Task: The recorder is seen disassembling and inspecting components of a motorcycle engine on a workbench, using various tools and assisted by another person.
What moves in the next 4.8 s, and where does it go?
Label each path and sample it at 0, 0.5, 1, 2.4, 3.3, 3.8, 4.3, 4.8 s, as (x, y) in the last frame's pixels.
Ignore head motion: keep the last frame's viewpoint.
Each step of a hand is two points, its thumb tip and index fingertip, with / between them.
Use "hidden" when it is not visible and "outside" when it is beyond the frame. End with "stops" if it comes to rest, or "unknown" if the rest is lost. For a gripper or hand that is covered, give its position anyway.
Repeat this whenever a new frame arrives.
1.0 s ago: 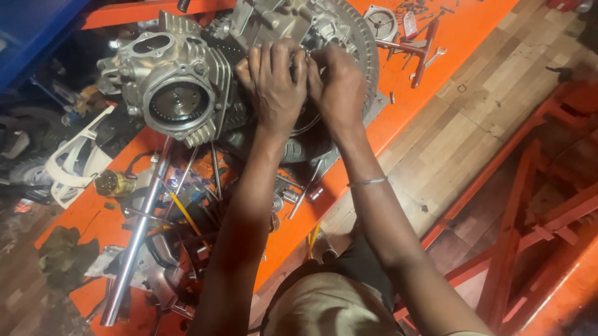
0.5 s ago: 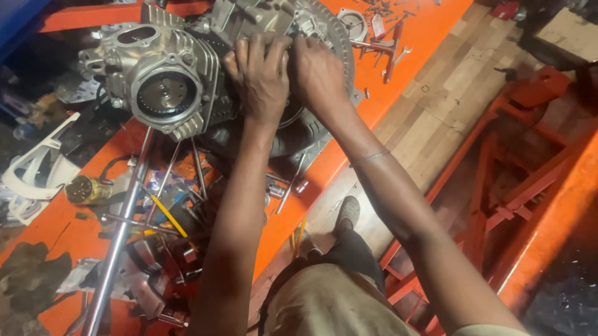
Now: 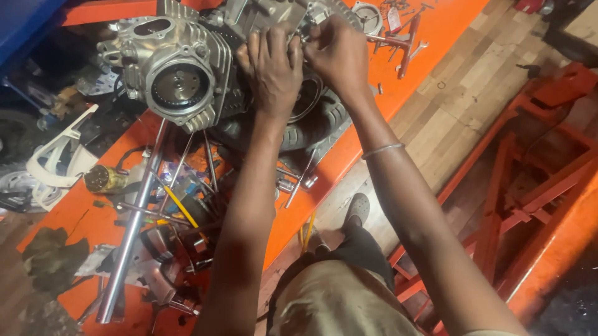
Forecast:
left hand: (297, 36)/(288, 29) (311, 22)/(289, 10) (305, 24)/outside (303, 18)/outside stops
right hand: (309, 43)/(316, 38) (313, 46)/(322, 43) (312, 48)/(323, 44) (296, 57)/(313, 36) (300, 52)/(314, 40) stops

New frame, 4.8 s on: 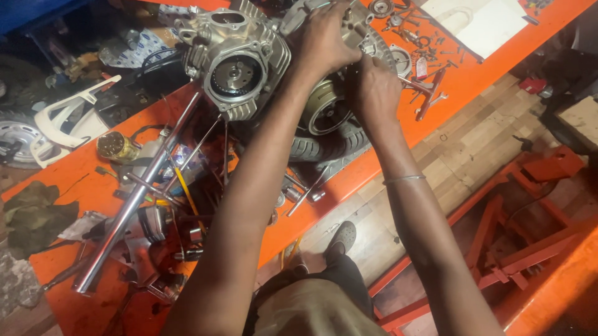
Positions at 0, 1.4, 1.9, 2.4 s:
left hand: (356, 49)/(351, 0) (361, 1)/(357, 5) (275, 143)/(280, 133) (252, 211)/(247, 203)
right hand: (345, 75)/(363, 65) (355, 58)/(361, 57) (358, 58)/(367, 60) unknown

